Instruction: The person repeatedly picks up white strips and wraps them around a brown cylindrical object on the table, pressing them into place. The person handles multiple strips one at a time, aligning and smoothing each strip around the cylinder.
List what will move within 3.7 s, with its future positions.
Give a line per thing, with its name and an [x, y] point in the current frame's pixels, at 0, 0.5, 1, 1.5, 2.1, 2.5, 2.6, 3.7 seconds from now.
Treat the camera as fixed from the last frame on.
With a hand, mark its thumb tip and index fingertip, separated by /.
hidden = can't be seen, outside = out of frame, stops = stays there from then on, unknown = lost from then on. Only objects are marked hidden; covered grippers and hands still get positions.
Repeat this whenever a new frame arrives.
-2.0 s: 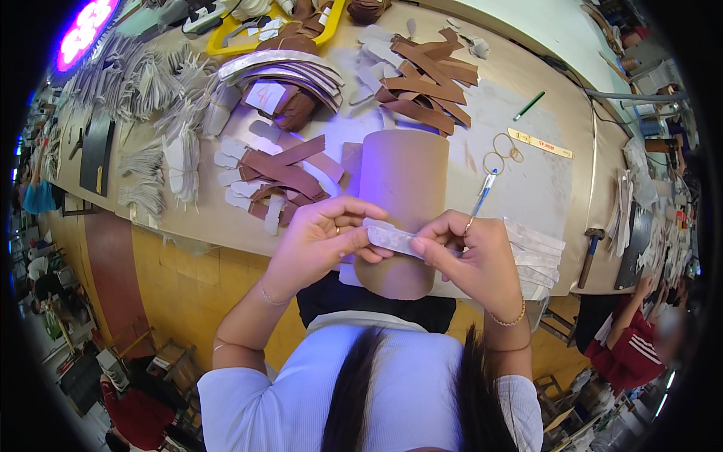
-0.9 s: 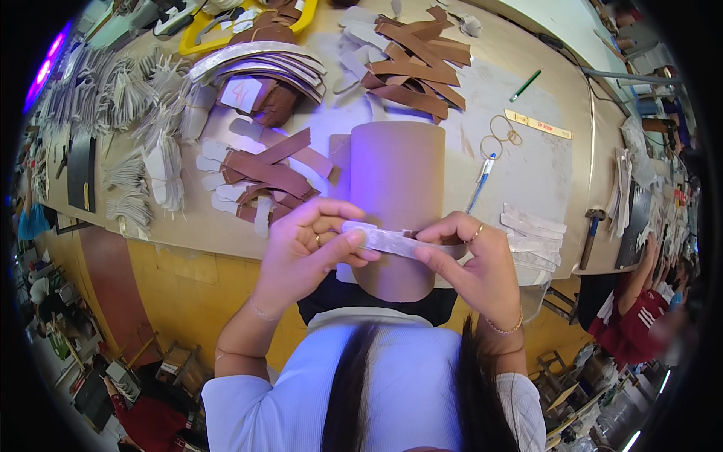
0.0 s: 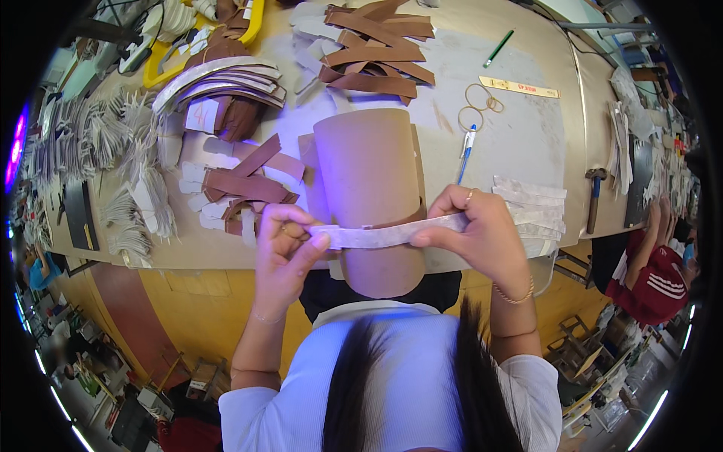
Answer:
white strip: [386, 237] [385, 233] [384, 234] [382, 234] [386, 222] [364, 226] [375, 223] [224, 61]
brown strap with white tab: [393, 223] [383, 222] [374, 225] [374, 226] [380, 231] [362, 213] [377, 211] hidden
left hand: [324, 234]/[303, 215] [306, 235]/[283, 216] [312, 231]/[293, 207] [310, 232]/[290, 209] [308, 229]/[289, 206] [310, 226]/[288, 200] [311, 221]/[289, 197] [166, 85]/[171, 73]
right hand: [418, 237]/[438, 223] [417, 226]/[435, 225] [423, 205]/[425, 210] [410, 208]/[415, 203] [446, 227]/[451, 179] [377, 303]/[377, 213] [418, 267]/[428, 182] [515, 205]/[518, 198]

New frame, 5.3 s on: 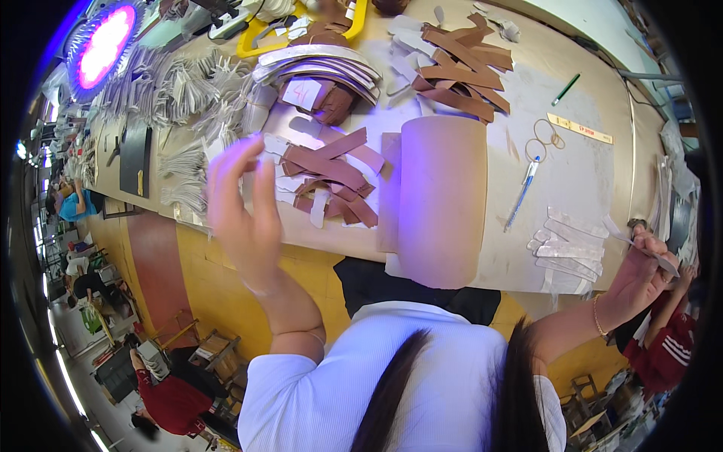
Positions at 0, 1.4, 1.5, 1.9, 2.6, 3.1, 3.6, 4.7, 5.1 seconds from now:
white strip: [642, 246] [627, 239] [627, 240] [609, 240] [495, 196] [422, 224] [424, 218] [441, 224] [443, 225]
brown strap with white tab: [348, 145] [340, 114] [394, 130] [460, 213] [442, 218] [418, 211] [416, 210] [444, 214] [450, 216]
left hand: [269, 161]/[254, 137] [301, 144]/[291, 147] [334, 177]/[313, 168] [425, 241]/[435, 209] [404, 208]/[406, 185] [388, 204]/[403, 196] [400, 220]/[405, 194] [386, 212]/[387, 197] [395, 212]/[377, 193]
right hand: [652, 268]/[657, 257] [622, 242]/[634, 241] [621, 240]/[633, 241] [604, 248]/[612, 238] [506, 205]/[511, 200] [435, 223]/[444, 222] [435, 218]/[442, 219] [459, 227]/[469, 221] [460, 225]/[484, 214]

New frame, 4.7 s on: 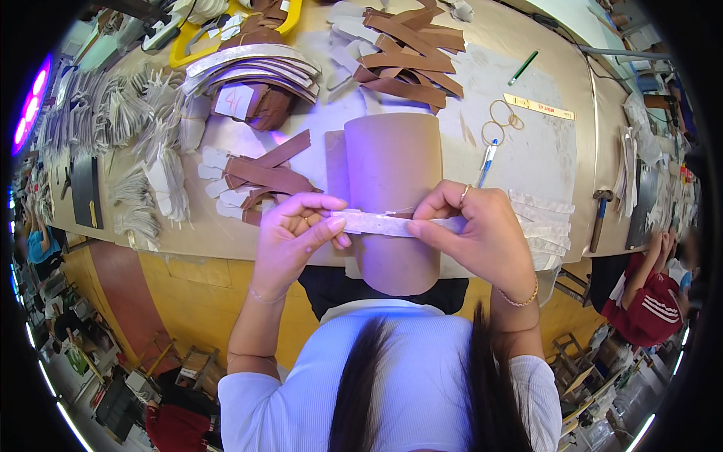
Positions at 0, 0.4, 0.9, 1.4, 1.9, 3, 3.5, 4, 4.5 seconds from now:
white strip: [398, 227] [399, 227] [413, 230] [411, 230] [405, 230] [414, 229] [405, 224] stops
brown strap with white tab: [400, 214] [407, 214] [412, 219] [393, 225] [382, 226] [414, 220] [404, 215] stops
left hand: [337, 220]/[337, 203] [346, 218]/[325, 199] [328, 221]/[306, 207] [329, 220]/[305, 207] [318, 219]/[299, 209] [338, 217]/[325, 208] [338, 214]/[320, 209] [348, 216]/[330, 210] [348, 214]/[332, 207]
right hand: [417, 230]/[427, 221] [418, 226]/[443, 212] [454, 224]/[468, 223] [437, 219]/[444, 220] [445, 208]/[443, 210] [458, 224]/[465, 194] [392, 267]/[396, 225] [423, 253]/[425, 218] [452, 247]/[445, 199]

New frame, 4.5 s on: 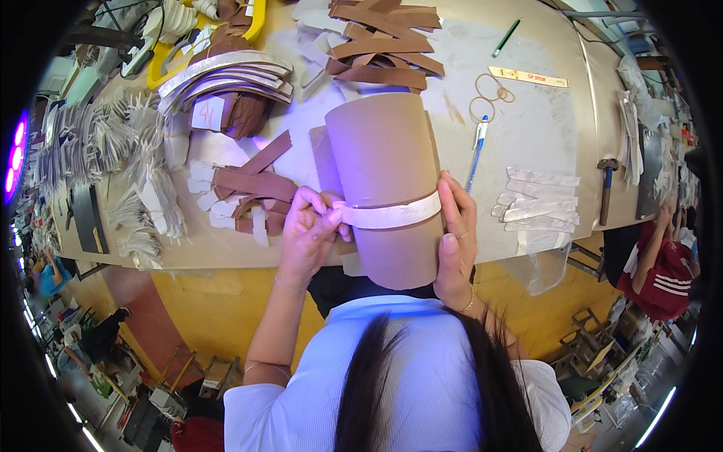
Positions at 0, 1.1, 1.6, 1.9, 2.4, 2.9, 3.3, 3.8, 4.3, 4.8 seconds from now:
white strip: [393, 216] [213, 96] stops
white strip: hidden hidden [533, 177] [533, 178] [545, 161] [599, 165] [607, 173] [555, 180] [399, 227] [401, 227]
brown strap with white tab: hidden [254, 185] [254, 185] [254, 185] [254, 185] [244, 179] [222, 255] [412, 223] [398, 212] [403, 213]
left hand: [335, 212]/[319, 207] [145, 110]/[145, 100] [167, 172]/[166, 163] [177, 163]/[177, 155] [198, 177]/[191, 170] [207, 171]/[193, 174] [185, 242]/[168, 221] [365, 223]/[366, 208] [337, 208]/[368, 208] [367, 231]/[371, 208]
right hand: [445, 235]/[434, 184] [525, 183]/[512, 168] [545, 193]/[546, 180] [538, 188]/[540, 172] [553, 168]/[552, 161] [599, 164]/[606, 155] [616, 176]/[624, 167] [562, 195]/[562, 184] [415, 224]/[420, 219] [416, 225]/[422, 221]

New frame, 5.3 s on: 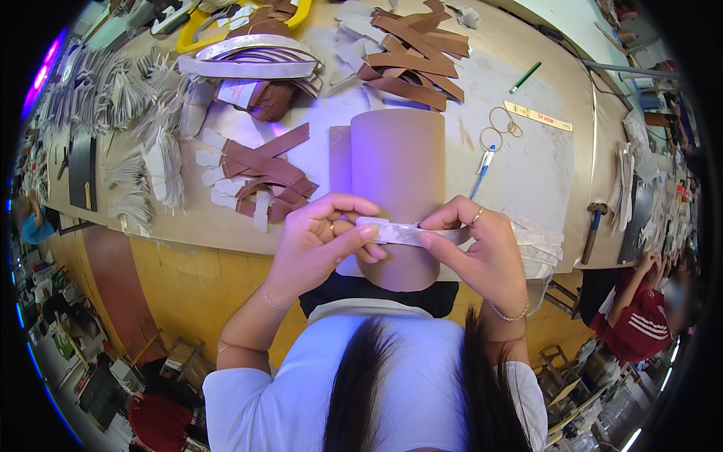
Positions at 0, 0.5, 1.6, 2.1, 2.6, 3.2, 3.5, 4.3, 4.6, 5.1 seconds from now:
white strip: [411, 235] [408, 234] [393, 245] [381, 248] [378, 251] [411, 227] [389, 237] [272, 86] [249, 71] [246, 62]
brown strap with white tab: [411, 224] [417, 222] [400, 235] [394, 237] [389, 259] [427, 235] [390, 248] hidden hidden hidden
left hand: [370, 230]/[371, 209] [359, 225]/[341, 197] [329, 223]/[307, 203] [332, 223]/[310, 202] [336, 225]/[315, 206] [327, 238]/[306, 214] [337, 234]/[315, 213] [172, 63]/[182, 48] [180, 59]/[183, 47] [342, 55]/[350, 37]
right hand: [425, 237]/[433, 229] [425, 235]/[446, 219] [433, 239]/[442, 234] [432, 224]/[430, 229] [431, 247]/[429, 223] [355, 323]/[355, 239] [426, 307]/[430, 217] [517, 218]/[489, 186] [517, 220]/[486, 195] [523, 224]/[521, 210]

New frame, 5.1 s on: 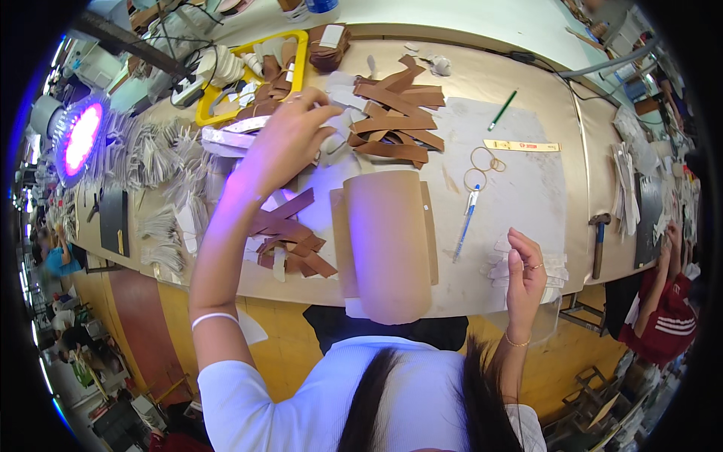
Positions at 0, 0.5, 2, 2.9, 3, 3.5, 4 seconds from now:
white strip: hidden hidden [515, 268] [539, 244] [545, 234] [380, 275] [384, 274]
brown strap with white tab: [389, 150] [385, 147] [383, 260] [398, 270] [399, 270] [373, 264] [381, 264]
left hand: [328, 129]/[333, 112] [355, 137]/[356, 134] [359, 246]/[357, 235] [355, 274]/[362, 257] [355, 273]/[362, 256] [335, 254]/[366, 257] [354, 271]/[369, 259]
right hand: [513, 252]/[510, 240] [420, 161]/[422, 149] [519, 272]/[519, 262] [548, 247]/[549, 244] [550, 240]/[552, 238] [392, 277]/[404, 272] [392, 271]/[404, 269]

